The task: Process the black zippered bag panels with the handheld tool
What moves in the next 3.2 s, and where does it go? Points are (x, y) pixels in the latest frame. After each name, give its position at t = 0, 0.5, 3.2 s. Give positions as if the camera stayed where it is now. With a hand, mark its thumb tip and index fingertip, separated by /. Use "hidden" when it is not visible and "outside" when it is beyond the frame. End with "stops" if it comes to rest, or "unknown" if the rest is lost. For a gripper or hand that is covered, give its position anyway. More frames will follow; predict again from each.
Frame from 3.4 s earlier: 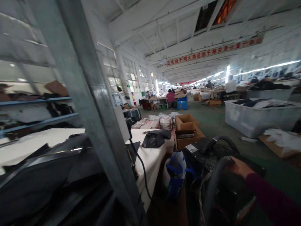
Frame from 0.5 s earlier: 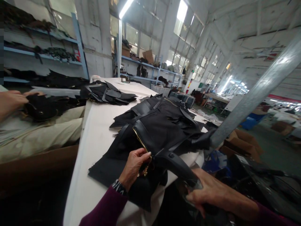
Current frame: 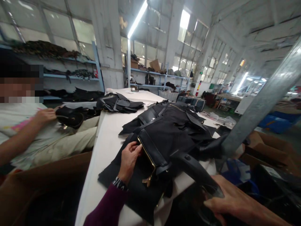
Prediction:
black handheld tool with hose: (195, 171) (182, 150) (212, 201)
black bag panel with gold zipper: (167, 143) (166, 147) (174, 198)
left hand: (145, 145)/(141, 144) (146, 138)/(143, 141) (152, 173)/(154, 170)
right hand: (205, 205)/(204, 204) (188, 175)/(188, 176) outside

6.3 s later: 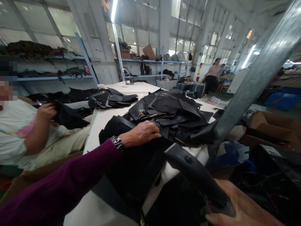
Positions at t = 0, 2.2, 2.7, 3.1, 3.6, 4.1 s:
black handheld tool with hose: hidden hidden hidden hidden (177, 178) (168, 190)
black bag panel with gold zipper: hidden (135, 164) (139, 169) outside outside outside
left hand: (161, 135)/(153, 140) (124, 195)/(135, 178) (120, 169)/(127, 165) (142, 173)/(146, 160) (146, 177)/(151, 166) (144, 180)/(149, 170)

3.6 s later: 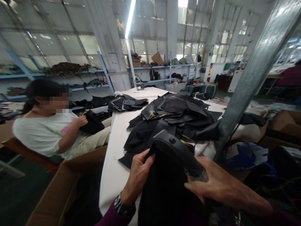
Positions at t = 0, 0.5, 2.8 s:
black handheld tool with hose: (178, 153) (172, 159) (176, 163)
black bag panel with gold zipper: (165, 191) (165, 196) (159, 166)
left hand: (157, 154)/(160, 149) (156, 156)/(158, 152) (146, 135)/(143, 143)
right hand: (187, 186)/(189, 180) (180, 192)/(183, 186) (182, 192)/(187, 190)

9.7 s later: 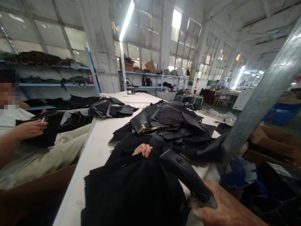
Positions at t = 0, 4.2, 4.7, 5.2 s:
black handheld tool with hose: (186, 175) hidden (175, 215) (187, 181)
black bag panel with gold zipper: hidden (125, 220) outside outside

